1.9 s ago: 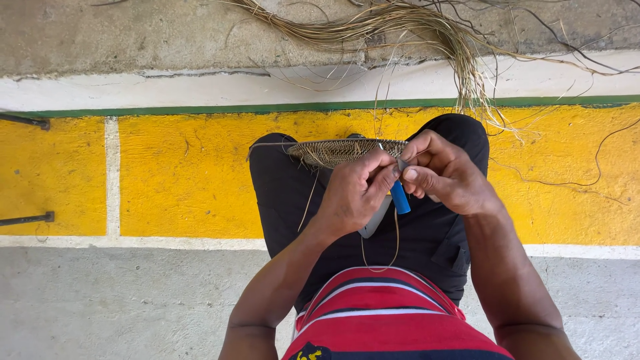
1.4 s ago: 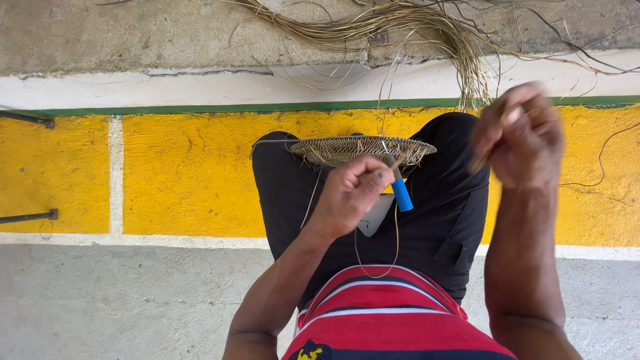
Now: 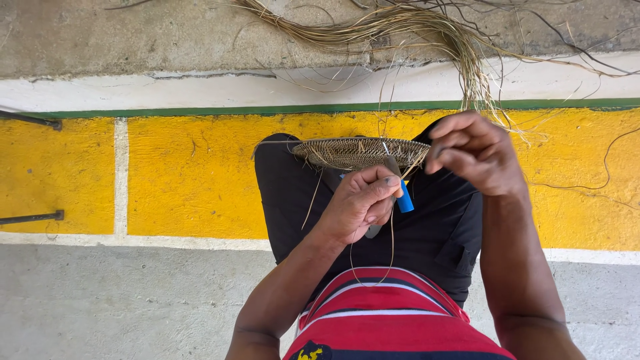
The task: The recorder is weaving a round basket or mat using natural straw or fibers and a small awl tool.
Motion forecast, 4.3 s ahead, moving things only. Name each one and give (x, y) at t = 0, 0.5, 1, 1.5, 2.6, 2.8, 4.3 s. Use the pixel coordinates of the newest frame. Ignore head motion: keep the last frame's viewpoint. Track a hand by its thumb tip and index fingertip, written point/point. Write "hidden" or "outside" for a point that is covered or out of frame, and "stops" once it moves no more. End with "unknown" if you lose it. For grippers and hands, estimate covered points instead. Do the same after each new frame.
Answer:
blue-handled awl: (401, 188) (401, 188) (401, 188) (401, 188) (401, 188) (401, 188) (427, 223)
wooden-handled knife: (434, 154) (426, 162) (408, 164) (472, 84) (396, 33) stops
thin straw weaving strand: (392, 245) (389, 250) (398, 239) (390, 239) (374, 115) (371, 89) (424, 190)
left hand: (391, 180)/(394, 194) (393, 185)/(394, 200) (390, 168)/(393, 175) (362, 173)/(363, 181) (392, 105)/(393, 89) (364, 111)/(357, 97) unknown
right hand: (446, 151)/(446, 134) (432, 167)/(432, 154) (419, 170)/(411, 144) (457, 40)/(460, 41) (516, 141)/(500, 152) (521, 120)/(511, 125) (448, 230)/(440, 224)

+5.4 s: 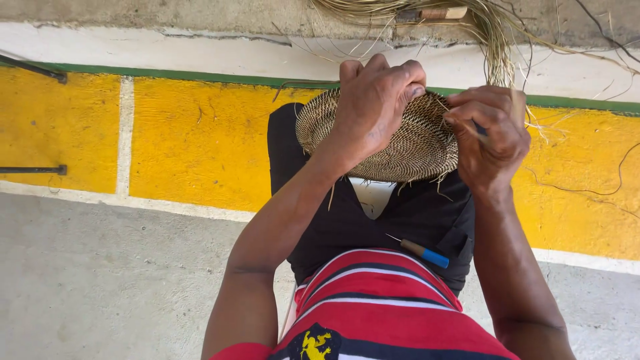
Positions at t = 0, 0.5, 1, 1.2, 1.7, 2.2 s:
round woven straw mat: (395, 142) (390, 139) (397, 147) (397, 169) (383, 183) (380, 181)
thin straw weaving strand: (447, 108) (442, 229) (399, 206) (394, 268) stops
left hand: (420, 88)/(420, 92) (416, 92)/(417, 92) (411, 118)/(416, 112) (391, 164)/(394, 149) (359, 197)/(366, 193) (367, 169)/(365, 165)
right hand: (442, 112)/(453, 112) (431, 110)/(442, 107) (427, 127)/(436, 118) (433, 172)/(429, 154) (436, 217)/(418, 205) (440, 193)/(416, 178)

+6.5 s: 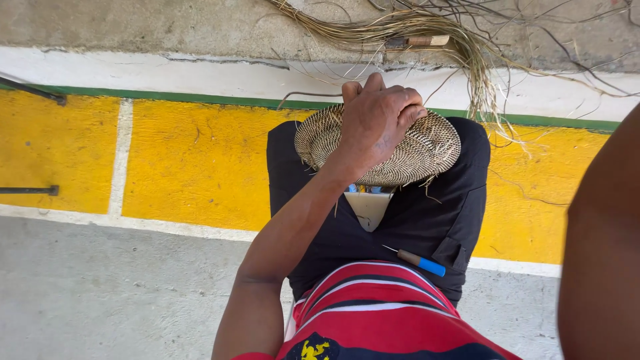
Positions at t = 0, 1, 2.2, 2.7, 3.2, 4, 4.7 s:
thin straw weaving strand: (442, 84) (427, 92) (444, 86) hidden hidden (522, 111) (454, 37)
left hand: (426, 112)/(420, 110) (419, 102)/(419, 104) (425, 110)/(421, 104) (430, 114)/(423, 102) (425, 114)/(416, 100) (420, 128)/(410, 101) (421, 117)/(415, 116)
right hand: (636, 19)/outside (411, 130)/(431, 113) (508, 37)/(499, 46) unknown

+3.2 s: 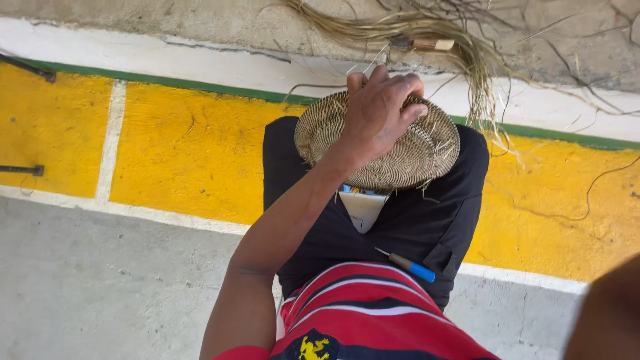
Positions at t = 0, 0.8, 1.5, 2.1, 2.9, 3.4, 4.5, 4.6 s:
thin straw weaving strand: hidden (526, 116) (464, 40) (428, 204) (448, 157) (454, 122) (483, 36) (435, 112)
left hand: (430, 113)/(422, 100) (424, 128)/(417, 100) (426, 116)/(420, 115) (414, 128)/(434, 119) (420, 125)/(437, 118) (419, 127)/(437, 120) (421, 112)/(427, 107) (422, 114)/(430, 107)

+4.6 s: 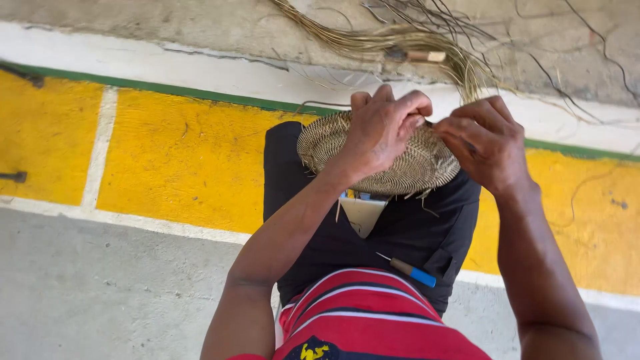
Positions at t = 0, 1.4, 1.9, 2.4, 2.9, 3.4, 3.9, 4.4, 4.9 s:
thin straw weaving strand: (435, 122) (427, 107) (507, 242) (426, 123) (443, 106) (411, 79) (415, 94) (414, 128) (438, 155)
left hand: (423, 124)/(430, 117) (423, 121)/(424, 121) (419, 122)/(425, 119) (417, 118)/(425, 117) (421, 112)/(424, 113) (423, 110)/(414, 116) (427, 112)/(413, 119) (421, 101)/(414, 109) (413, 107)/(410, 108)
right hand: (440, 137)/(441, 126) (440, 49)/(441, 56) (458, 56)/(458, 69) (434, 119)/(429, 127) outside/(608, 133) (434, 125)/(424, 131) (425, 141)/(434, 136) (415, 161)/(427, 147) (447, 163)/(451, 156)

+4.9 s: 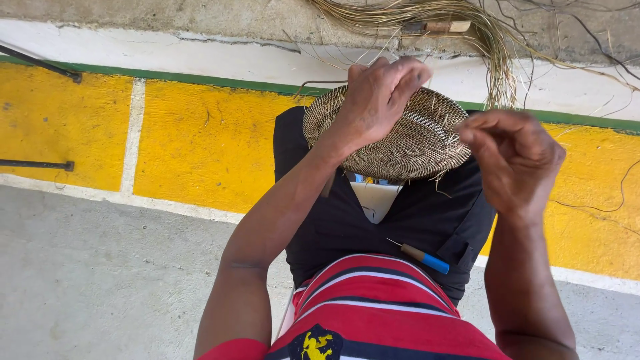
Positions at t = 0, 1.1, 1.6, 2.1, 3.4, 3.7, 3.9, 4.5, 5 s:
thin straw weaving strand: (450, 130) (521, 26) (446, 56) (430, 81) (424, 136) (473, 172) (445, 63) (444, 112) (439, 81)
left hand: (424, 79)/(422, 81) (417, 100)/(417, 96) (418, 99)/(416, 96) (421, 109)/(423, 104) (418, 110)/(441, 101) (426, 112)/(442, 103) (423, 110)/(445, 101) (420, 102)/(439, 97) (428, 96)/(445, 92)
right hand: (461, 139)/(464, 131) (451, 104)/(463, 107) (436, 107)/(447, 105) (435, 76)/(429, 77) outside/(477, 19) (455, 51)/(449, 66) outside (452, 64)/(446, 71) unknown

